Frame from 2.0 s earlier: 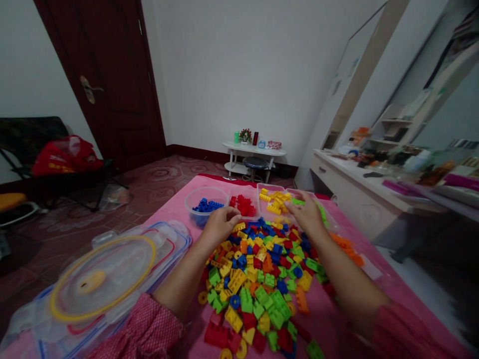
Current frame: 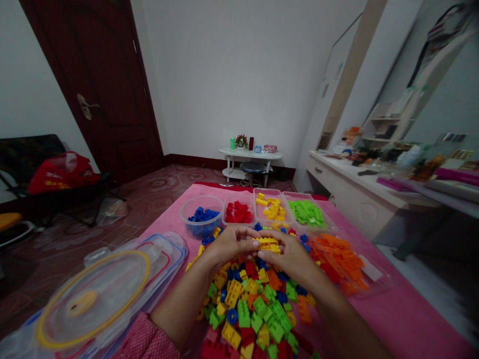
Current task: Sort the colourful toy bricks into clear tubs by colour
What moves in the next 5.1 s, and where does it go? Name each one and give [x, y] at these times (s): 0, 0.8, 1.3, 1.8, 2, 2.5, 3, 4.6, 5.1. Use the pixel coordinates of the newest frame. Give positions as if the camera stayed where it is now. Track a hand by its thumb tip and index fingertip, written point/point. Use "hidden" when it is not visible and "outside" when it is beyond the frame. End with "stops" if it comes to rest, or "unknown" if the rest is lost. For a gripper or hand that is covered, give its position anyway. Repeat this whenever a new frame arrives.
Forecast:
bunch of yellow bricks: [269, 245] [279, 228] hidden hidden hidden hidden hidden hidden hidden
left hand: [264, 244]/[261, 240] [249, 225]/[247, 225] [244, 232]/[245, 230] [246, 244]/[255, 231] [252, 243]/[253, 242] [250, 250]/[261, 238] [256, 251]/[260, 246] [259, 234]/[263, 233] [259, 235]/[262, 234]
right hand: [260, 252]/[256, 238] [286, 221]/[282, 222] [290, 197]/[288, 200] [282, 247]/[282, 242] [290, 239]/[284, 240] [294, 241]/[286, 237] [286, 260]/[275, 253] [265, 242]/[258, 235] [263, 249]/[260, 242]

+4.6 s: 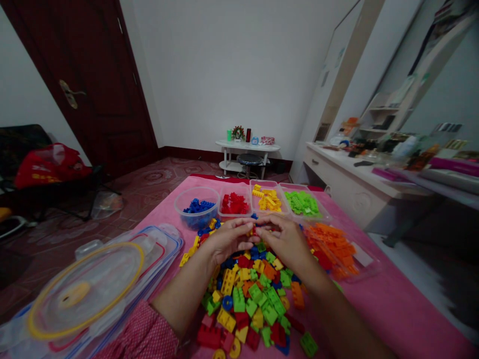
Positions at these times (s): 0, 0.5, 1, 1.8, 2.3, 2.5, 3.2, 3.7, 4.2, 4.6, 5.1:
small yellow brick: hidden [255, 232] [257, 223] [282, 216] hidden hidden hidden hidden hidden hidden hidden
small yellow bricks: hidden hidden hidden hidden [279, 252] [276, 250] [265, 226] [267, 233] [270, 207] hidden hidden
right hand: [260, 231]/[253, 225] [258, 238]/[256, 232] [258, 229]/[259, 223] [281, 220]/[285, 213] [281, 256]/[274, 258] [271, 260]/[269, 256] [261, 230]/[258, 223] [261, 237]/[257, 230] [263, 211]/[263, 200] [259, 230]/[253, 223] [263, 239]/[255, 234]

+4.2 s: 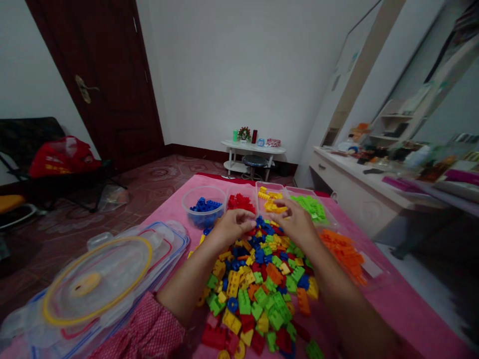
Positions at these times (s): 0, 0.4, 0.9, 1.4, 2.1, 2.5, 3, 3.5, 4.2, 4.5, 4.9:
bunch of red bricks: hidden hidden [268, 238] [273, 240] [271, 223] [262, 232] [251, 211] hidden hidden hidden hidden
left hand: [261, 225]/[258, 220] [243, 222]/[247, 222] [234, 234]/[234, 235] [235, 236]/[236, 237] [261, 228]/[264, 224] [265, 223]/[268, 224] [252, 203]/[256, 205] [255, 208]/[257, 204] [239, 245]/[244, 241] [236, 256]/[245, 247] [235, 240]/[249, 238]
right hand: [272, 214]/[272, 202] [265, 232]/[260, 225] [269, 242]/[261, 236] [274, 244]/[266, 241] [271, 227]/[267, 219] [269, 227]/[266, 219] [282, 217]/[278, 212] [273, 230]/[267, 225] [274, 243]/[260, 240] [277, 264]/[256, 260] [273, 273]/[257, 265]

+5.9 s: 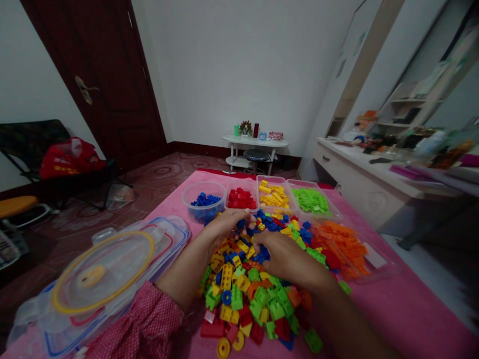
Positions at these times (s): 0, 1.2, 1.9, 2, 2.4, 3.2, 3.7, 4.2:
bunch of blue bricks: [241, 225] [216, 201] hidden hidden hidden hidden hidden hidden
left hand: [253, 209]/[256, 222] [221, 201]/[223, 194] [228, 221]/[233, 221] [233, 229]/[242, 230] [238, 243]/[249, 240] [244, 247]/[248, 244] [260, 224]/[258, 225] unknown
right hand: [270, 260]/[260, 254] [261, 234]/[254, 226] [265, 235]/[264, 237] [268, 231]/[266, 234] [263, 243]/[255, 241] [257, 250]/[251, 243] [261, 223]/[258, 219] [263, 220]/[261, 211]

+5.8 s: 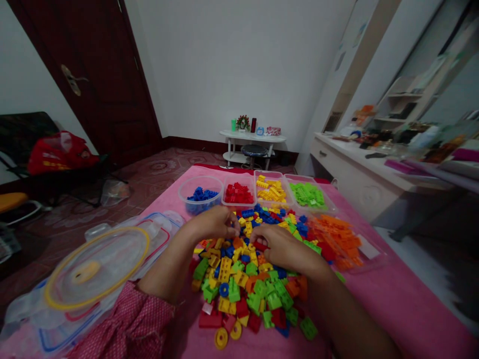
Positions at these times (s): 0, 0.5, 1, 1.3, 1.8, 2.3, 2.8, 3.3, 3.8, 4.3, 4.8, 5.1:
clear tub of orange bricks: [338, 240] [338, 240] [338, 240] [338, 240] [338, 240] [338, 240] [342, 237] [350, 241] stops
red brick: hidden hidden hidden hidden hidden hidden hidden hidden hidden hidden [265, 246] [254, 214]
left hand: [234, 234]/[237, 236] [210, 230]/[212, 225] [219, 233]/[220, 236] [235, 218]/[234, 218] [247, 227]/[243, 227] [253, 230]/[253, 228] [253, 230]/[252, 229] [252, 229]/[252, 228] [246, 221]/[246, 222] [246, 223]/[246, 222] [260, 254]/[261, 249] [251, 223]/[260, 212]
right hand: [273, 251]/[254, 245] [301, 226]/[292, 222] [314, 247]/[304, 245] [296, 255]/[279, 249] [284, 244]/[270, 238] [323, 254]/[311, 245] [355, 265]/[353, 269] [317, 259]/[305, 253] [287, 223]/[292, 213] [279, 218]/[280, 215] [271, 229]/[270, 220] [285, 238]/[275, 233]

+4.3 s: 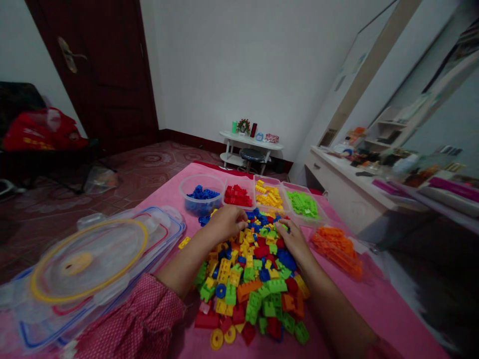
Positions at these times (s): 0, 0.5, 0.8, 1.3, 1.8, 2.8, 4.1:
red brick: hidden [264, 249] [256, 217] [250, 222] [261, 228] hidden hidden
small blue brick: hidden hidden hidden [286, 244] [278, 234] hidden hidden
left hand: [246, 225]/[246, 225] [258, 256]/[259, 252] [253, 226]/[261, 216] [259, 213]/[262, 212] [281, 236]/[271, 240] unknown
right hand: [277, 223]/[277, 221] [271, 233]/[269, 225] [282, 243]/[272, 238] [282, 249]/[274, 240] [274, 239]/[267, 222] [297, 225]/[290, 221] [281, 261]/[273, 253]

